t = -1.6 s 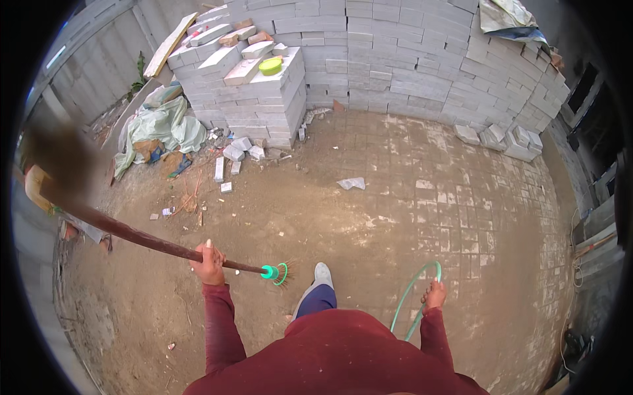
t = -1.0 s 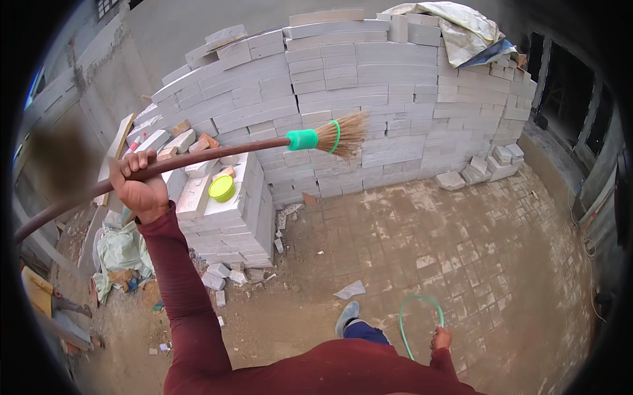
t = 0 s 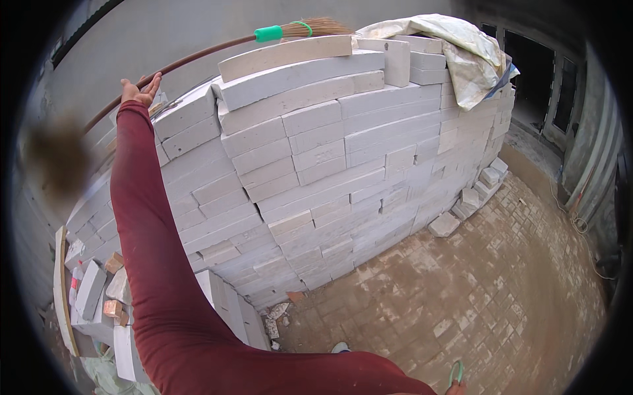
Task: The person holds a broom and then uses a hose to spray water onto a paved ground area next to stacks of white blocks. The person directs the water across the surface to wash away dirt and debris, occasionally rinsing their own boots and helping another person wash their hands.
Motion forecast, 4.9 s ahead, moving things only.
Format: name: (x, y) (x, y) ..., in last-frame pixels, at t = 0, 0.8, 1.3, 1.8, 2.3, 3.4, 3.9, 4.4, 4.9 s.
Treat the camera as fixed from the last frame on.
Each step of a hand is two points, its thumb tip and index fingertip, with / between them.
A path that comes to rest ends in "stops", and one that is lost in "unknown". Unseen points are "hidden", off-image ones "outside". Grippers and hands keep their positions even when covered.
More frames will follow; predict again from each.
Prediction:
green garden hose: (456, 365) (464, 375) (493, 343) (528, 308) (547, 304) (576, 304) (594, 283) (599, 265) (600, 241)
left hand: (131, 80)/(149, 78) (463, 301)/(463, 315) (512, 274)/(513, 279) (540, 277)/(539, 283) (544, 309)/(540, 310) (579, 312)/(575, 315) (598, 272)/(596, 276) (604, 255)/(602, 258) (603, 232)/(603, 235)
right hand: (461, 381)/(461, 384) (463, 391)/(466, 388) outside outside (569, 327)/(564, 330) (572, 276)/(571, 278) (587, 261)/(585, 265) (590, 251)/(588, 255) (586, 229)/(585, 232)

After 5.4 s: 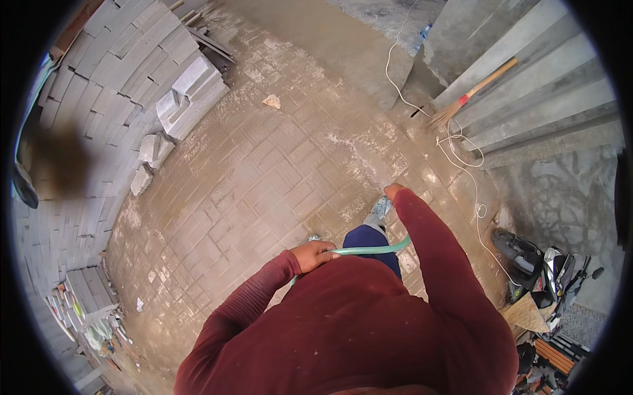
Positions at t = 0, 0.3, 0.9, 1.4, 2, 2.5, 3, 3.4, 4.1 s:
green garden hose: (374, 251) (404, 202) (429, 113) (401, 57) (341, 3) outside outside outside outside
left hand: (337, 256)/(335, 260) (384, 195)/(378, 203) (412, 91)/(408, 100) (380, 31)/(377, 39) outside outside outside outside outside
right hand: (387, 188)/(388, 195) (411, 158)/(410, 165) (422, 91)/(424, 96) (395, 49)/(397, 52) (345, 3)/(345, 4) outside outside outside outside

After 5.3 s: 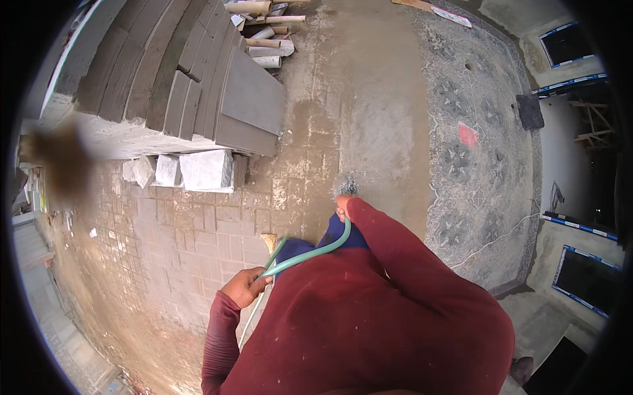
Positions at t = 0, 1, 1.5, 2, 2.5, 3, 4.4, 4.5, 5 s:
green garden hose: (315, 253) (266, 279) (274, 248) (297, 259) (303, 271) (293, 265) (250, 263) (249, 263) (226, 262)
left hand: (271, 279)/(269, 284) (262, 340)/(275, 341) (286, 299)/(296, 295) (328, 291)/(337, 284) (342, 283)/(347, 276) (328, 284)/(332, 277) (266, 302)/(273, 299) (264, 302)/(271, 298) (239, 301)/(247, 299)
right hand: (334, 201)/(335, 205) (241, 234)/(246, 233) (256, 244)/(258, 238) (275, 276)/(276, 269) (288, 302)/(286, 293) (270, 286)/(272, 283) (202, 243)/(210, 239) (201, 244)/(209, 239) (180, 240)/(188, 238)

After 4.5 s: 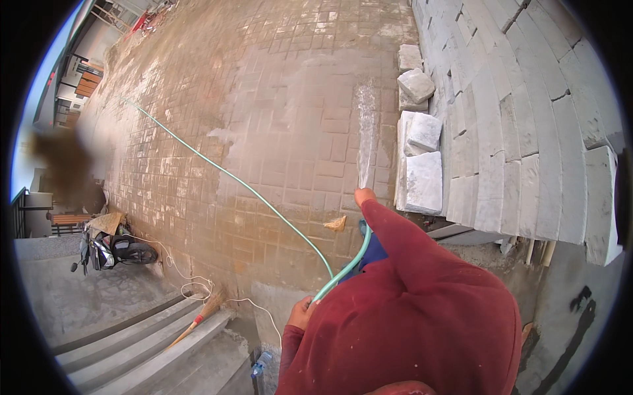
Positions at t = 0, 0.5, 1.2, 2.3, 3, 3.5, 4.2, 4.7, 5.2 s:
green garden hose: (348, 269) (352, 247) (357, 277) (359, 265) (335, 271) (330, 240) (348, 203) (342, 198) (326, 177)
left hand: (318, 301)/(320, 304) (325, 287)/(325, 292) (322, 304)/(324, 309) (346, 310)/(348, 309) (304, 302)/(305, 305) (295, 271)/(292, 276) (323, 233)/(325, 239) (332, 213)/(333, 214) (330, 228)/(334, 231)
right hand: (358, 189)/(360, 194) (363, 162)/(363, 168) (345, 223)/(348, 224) (338, 190)/(339, 194) (325, 186)/(329, 192) (336, 156)/(340, 164) (356, 140)/(357, 144) (362, 169)/(361, 172) (339, 138)/(339, 141)

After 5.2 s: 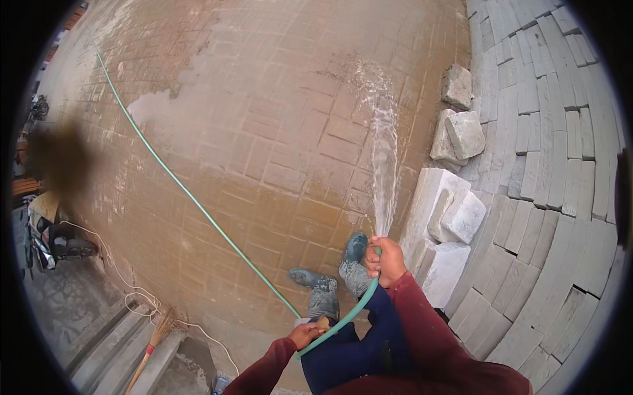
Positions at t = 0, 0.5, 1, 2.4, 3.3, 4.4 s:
green garden hose: (346, 319) (362, 316) (381, 191) outside outside outside
tan crumpled paper scrap: (322, 324) (262, 310) (271, 186) outside outside outside
left hand: (322, 331)/(325, 331) (284, 364)/(289, 359) (285, 207)/(288, 215) outside outside outside
right hand: (375, 239)/(372, 244) (410, 153)/(405, 167) (419, 80)/(408, 91) outside outside outside

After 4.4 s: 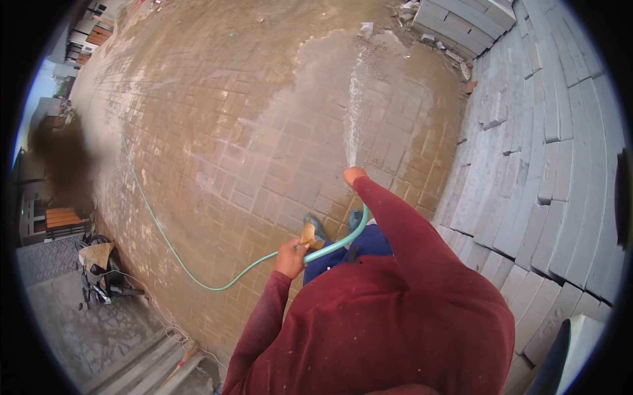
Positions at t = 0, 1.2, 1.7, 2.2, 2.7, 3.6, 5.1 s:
green garden hose: (341, 243) (338, 243) (356, 253) (369, 236) (359, 215) (379, 65) (337, 158)
tan crumpled paper scrap: (309, 236) (302, 249) (345, 243) (387, 232) (311, 210) (299, 19) hidden
left hand: (308, 244)/(310, 246) (305, 256)/(308, 256) (327, 249)/(327, 249) (345, 230)/(344, 231) (307, 213)/(309, 213) (331, 86)/(333, 94) (325, 234)/(335, 239)
right hand: (348, 169)/(350, 176) (344, 167)/(344, 172) (394, 199)/(391, 205) (411, 173)/(408, 177) (394, 146)/(395, 152) (420, 14)/(418, 22) (396, 104)/(402, 101)

